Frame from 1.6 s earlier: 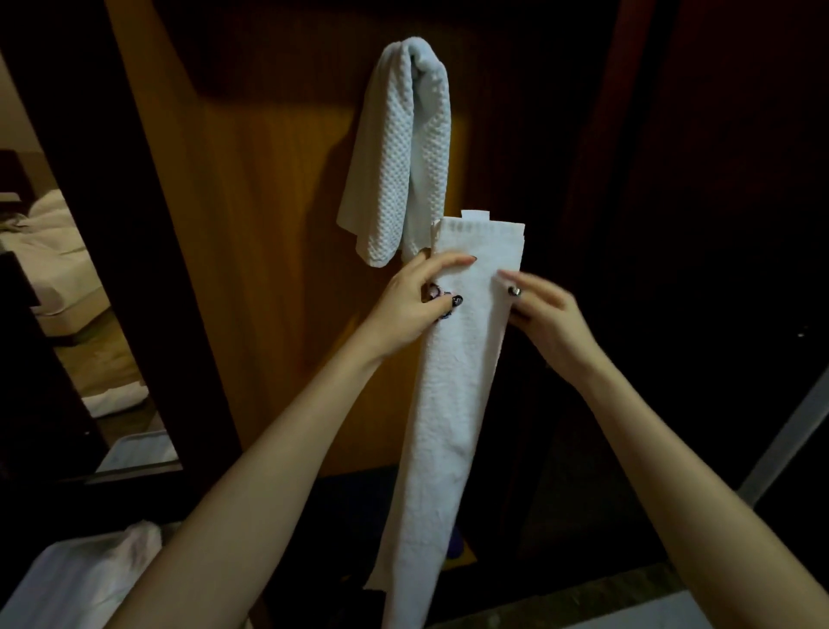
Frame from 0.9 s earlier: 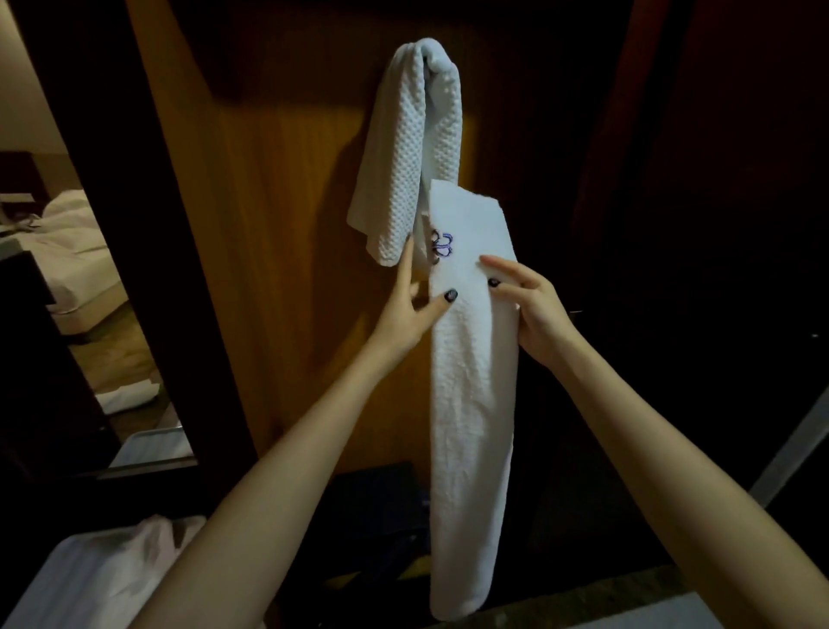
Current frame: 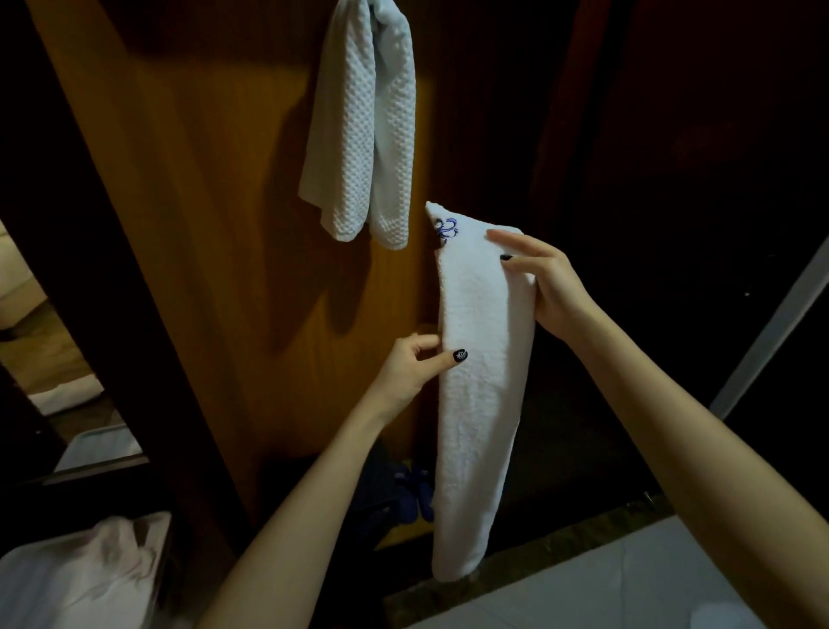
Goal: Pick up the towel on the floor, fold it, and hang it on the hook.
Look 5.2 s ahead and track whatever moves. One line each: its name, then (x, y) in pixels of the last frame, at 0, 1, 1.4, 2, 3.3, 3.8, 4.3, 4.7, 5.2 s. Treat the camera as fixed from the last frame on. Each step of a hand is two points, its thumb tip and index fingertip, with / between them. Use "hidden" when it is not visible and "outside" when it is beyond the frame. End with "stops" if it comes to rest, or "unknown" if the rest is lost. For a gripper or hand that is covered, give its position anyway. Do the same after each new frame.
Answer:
smooth white towel with purple logo: (479, 383) (425, 399) (421, 422) (480, 344) (500, 354) (487, 354) (457, 297) (425, 134) outside
left hand: (462, 354)/(462, 359) (424, 321)/(421, 327) (427, 336)/(424, 309) (453, 338)/(452, 357) (489, 363)/(469, 399) (462, 369)/(462, 349) (422, 339)/(433, 308) (338, 180)/(362, 168) outside
right hand: (499, 268)/(484, 237) (473, 280)/(461, 267) (471, 303)/(463, 283) (507, 247)/(505, 223) (531, 259)/(526, 228) (535, 246)/(540, 217) (525, 181)/(533, 153) (532, 77)/(535, 26) outside

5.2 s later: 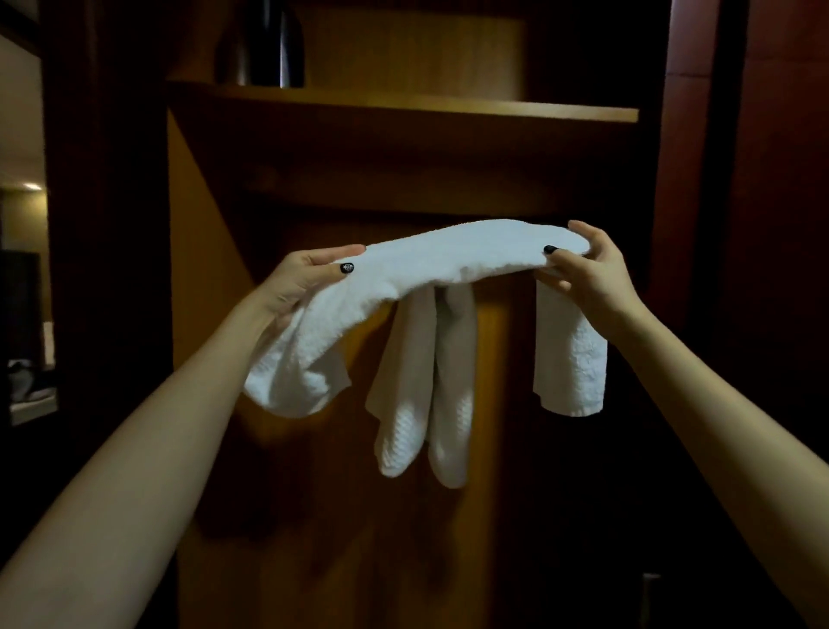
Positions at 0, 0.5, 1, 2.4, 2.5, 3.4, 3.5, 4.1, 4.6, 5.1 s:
smooth white towel with purple logo: (447, 255) (432, 237) (424, 260) (433, 259) (433, 258) (377, 395) (378, 398) (479, 404) (479, 404) hidden
left hand: (353, 271)/(363, 252) (362, 241)/(368, 237) (371, 285)/(373, 291) (388, 312)/(398, 307) (390, 331)/(400, 329) (376, 377)/(382, 365) (378, 377)/(385, 366) (379, 506)/(386, 473) outside outside
right hand: (546, 254)/(564, 227) (496, 234)/(504, 228) (479, 278)/(477, 285) (466, 305)/(459, 280) (473, 315)/(465, 291) (470, 392)/(463, 370) (464, 395)/(455, 380) (511, 496)/(505, 460) outside outside

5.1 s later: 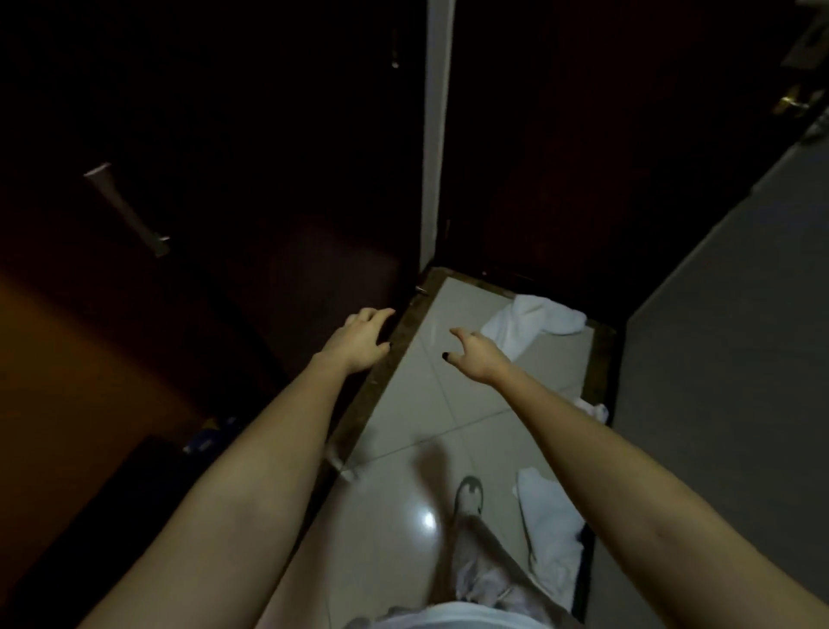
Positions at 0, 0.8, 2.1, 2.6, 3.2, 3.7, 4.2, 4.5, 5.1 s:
quilted white towel with embossed logo: (525, 320) (525, 320) (509, 323) (521, 300) (528, 222) (563, 151) (579, 151) (545, 226) (465, 325)
left hand: (390, 343)/(391, 306) (500, 308)/(503, 292) (483, 361)/(482, 361) (504, 298)/(502, 302) (558, 124)/(556, 127) outside outside (508, 106)/(505, 112) (457, 173)/(454, 182)
right hand: (444, 353)/(455, 330) (535, 315)/(538, 302) (500, 368)/(500, 361) (511, 322)/(515, 316) (592, 169)/(585, 172) (627, 171)/(622, 168) (664, 155)/(661, 168) (627, 163)/(622, 148) (492, 192)/(503, 208)

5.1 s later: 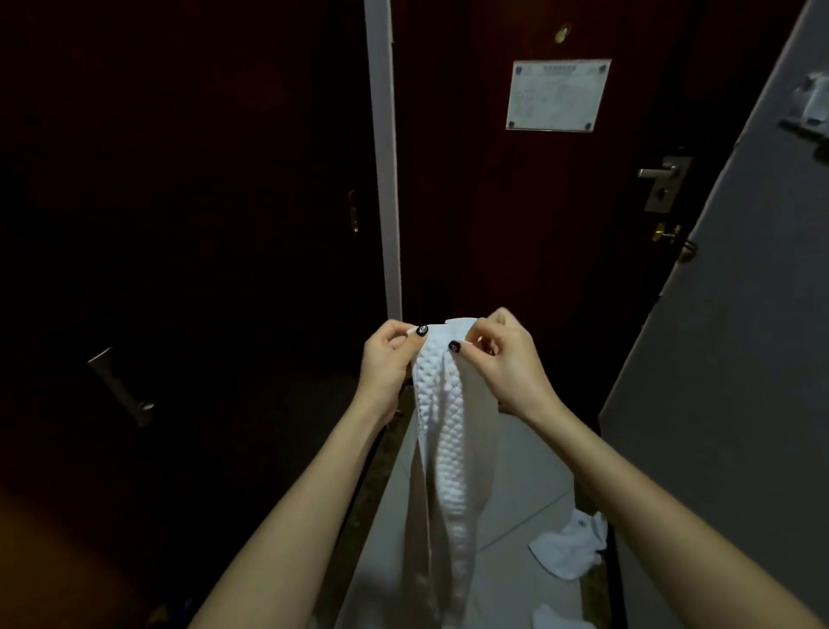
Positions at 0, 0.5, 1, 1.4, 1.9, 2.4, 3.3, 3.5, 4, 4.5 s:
quilted white towel with embossed logo: (451, 460) (387, 492) (404, 455) (436, 426) (447, 424) (408, 434) (412, 406) (420, 421) (338, 440) (238, 515)
left hand: (425, 331)/(423, 337) (367, 335)/(364, 330) (384, 344)/(375, 326) (405, 330)/(401, 312) (395, 317)/(395, 316) (348, 308)/(344, 309) (283, 344)/(310, 340) (294, 366)/(322, 360) (298, 327)/(298, 309) (151, 363)/(136, 346)
right hand: (455, 345)/(466, 356) (396, 343)/(414, 352) (399, 314)/(415, 321) (435, 299)/(442, 305) (451, 301)/(463, 309) (454, 359)/(470, 358) (432, 271)/(439, 277) (434, 293)/(443, 297) (344, 336)/(333, 324) (172, 369)/(167, 358)

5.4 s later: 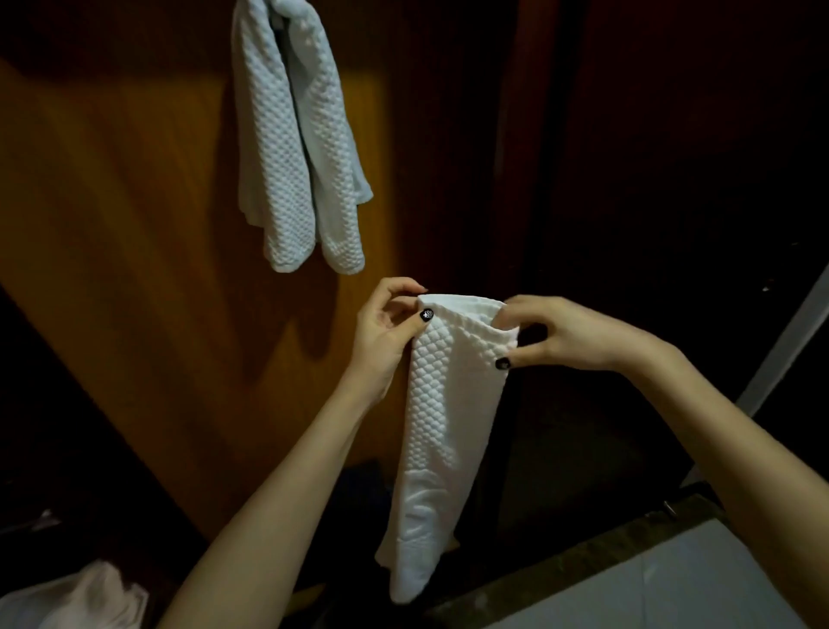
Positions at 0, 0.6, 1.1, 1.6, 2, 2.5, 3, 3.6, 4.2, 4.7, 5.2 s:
quilted white towel with embossed logo: (440, 434) (430, 403) (478, 378) (475, 310) (470, 308) (481, 338) (487, 344) (513, 350) (484, 358) (474, 403) (450, 373)
left hand: (430, 314)/(424, 290) (363, 282)/(396, 271) (431, 284)/(442, 266) (438, 195)/(454, 179) (431, 171)/(440, 146) (442, 293)/(425, 272) (457, 309)/(464, 318) (472, 308)/(482, 328) (453, 320)/(470, 316) (460, 312)/(460, 293) (431, 359)/(435, 312)
right hand: (495, 361)/(491, 343) (445, 256)/(454, 244) (494, 218)/(483, 218) (528, 195)/(513, 165) (484, 255)/(471, 236) (495, 216)/(485, 184) (509, 226)/(503, 186) (537, 212)/(529, 172) (526, 221)/(509, 189) (503, 295)/(500, 251) (473, 273)/(470, 246)

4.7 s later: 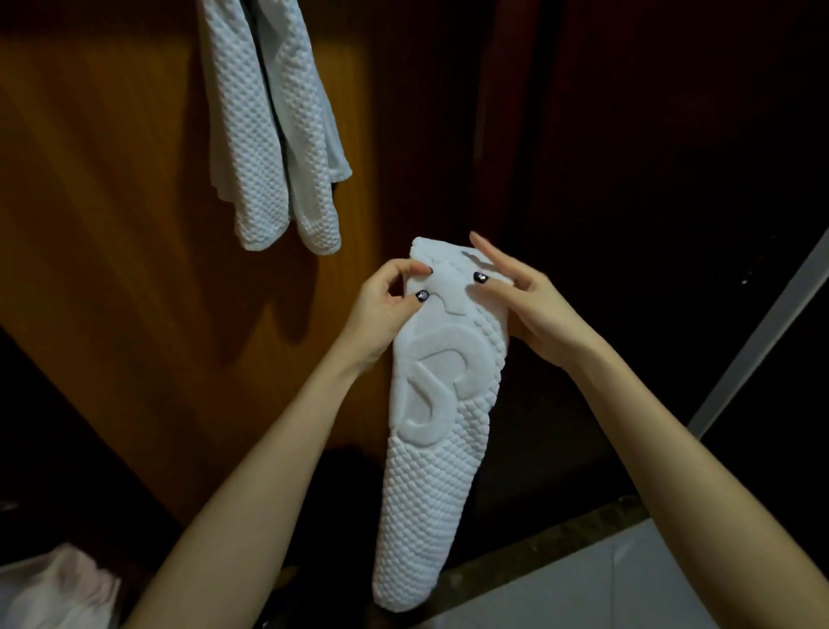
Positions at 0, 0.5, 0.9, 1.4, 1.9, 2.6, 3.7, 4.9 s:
quilted white towel with embossed logo: (440, 389) (417, 357) (401, 340) (395, 311) (440, 304) (508, 245) outside outside
left hand: (429, 295)/(429, 276) (398, 344)/(403, 295) (387, 333)/(403, 290) (359, 328)/(333, 282) (413, 409)/(443, 419) (363, 327)/(305, 308) outside (170, 103)/(175, 55)
right hand: (473, 278)/(471, 232) (444, 255)/(441, 226) (451, 241)/(440, 204) (432, 265)/(437, 213) (478, 269)/(490, 207) (623, 242)/(642, 196) outside (363, 91)/(339, 27)

